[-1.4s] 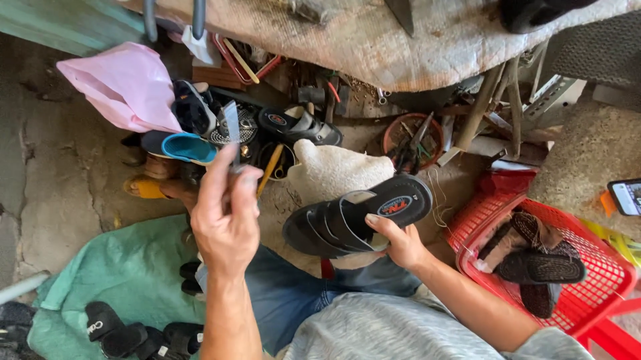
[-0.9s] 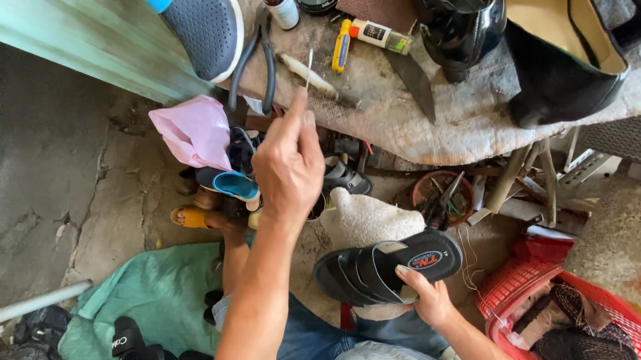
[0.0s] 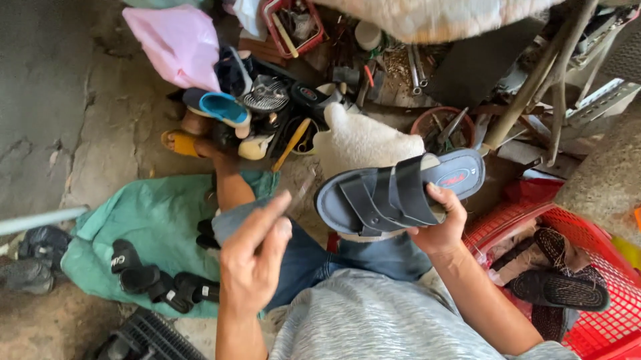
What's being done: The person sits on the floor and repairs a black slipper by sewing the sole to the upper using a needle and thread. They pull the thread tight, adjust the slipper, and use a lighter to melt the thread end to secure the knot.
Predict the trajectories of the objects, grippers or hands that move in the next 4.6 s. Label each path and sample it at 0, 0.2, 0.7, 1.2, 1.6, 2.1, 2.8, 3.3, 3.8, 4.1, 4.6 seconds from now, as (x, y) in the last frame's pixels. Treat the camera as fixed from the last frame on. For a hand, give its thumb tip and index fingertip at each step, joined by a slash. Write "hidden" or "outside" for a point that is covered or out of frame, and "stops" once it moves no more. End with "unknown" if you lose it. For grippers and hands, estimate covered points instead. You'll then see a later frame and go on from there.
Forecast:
black slipper: (399, 194) (402, 220) (430, 255) (424, 218) (425, 212) (419, 211) (370, 276) (332, 272) (340, 252) (337, 250) (323, 276)
small thin-bladed knife: (295, 198) (310, 267) (330, 297) (336, 217) (339, 197) (337, 197) (325, 210) (311, 222) (321, 204) (320, 202) (291, 209)
left hand: (283, 227)/(285, 197) (293, 301)/(297, 272) (309, 330)/(323, 309) (321, 242)/(331, 221) (315, 222)/(331, 200) (314, 223)/(331, 197) (302, 229)/(321, 206) (296, 229)/(309, 219) (308, 212)/(322, 201) (308, 208)/(322, 198) (291, 226)/(298, 216)
right hand: (430, 188)/(422, 215) (439, 209)/(418, 223) (475, 256)/(444, 232) (456, 220)/(446, 241) (457, 207)/(436, 186) (451, 207)/(432, 187) (367, 254)/(367, 238) (355, 306)/(319, 259) (363, 276)/(328, 247) (360, 275)/(325, 243) (333, 272)/(313, 252)

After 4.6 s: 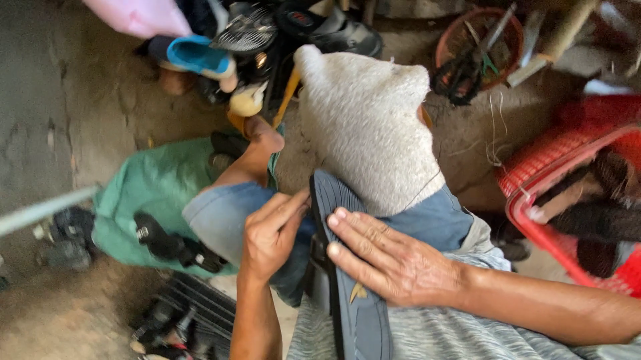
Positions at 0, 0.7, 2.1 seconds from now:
black slipper: (349, 275) (289, 259) (240, 283)
small thin-bladed knife: (299, 185) (258, 200) hidden
left hand: (301, 209)/(308, 195) (248, 217)/(252, 200) (196, 220)/(204, 217)
right hand: (360, 266)/(332, 248) (305, 269)/(280, 238) (541, 45)/outside

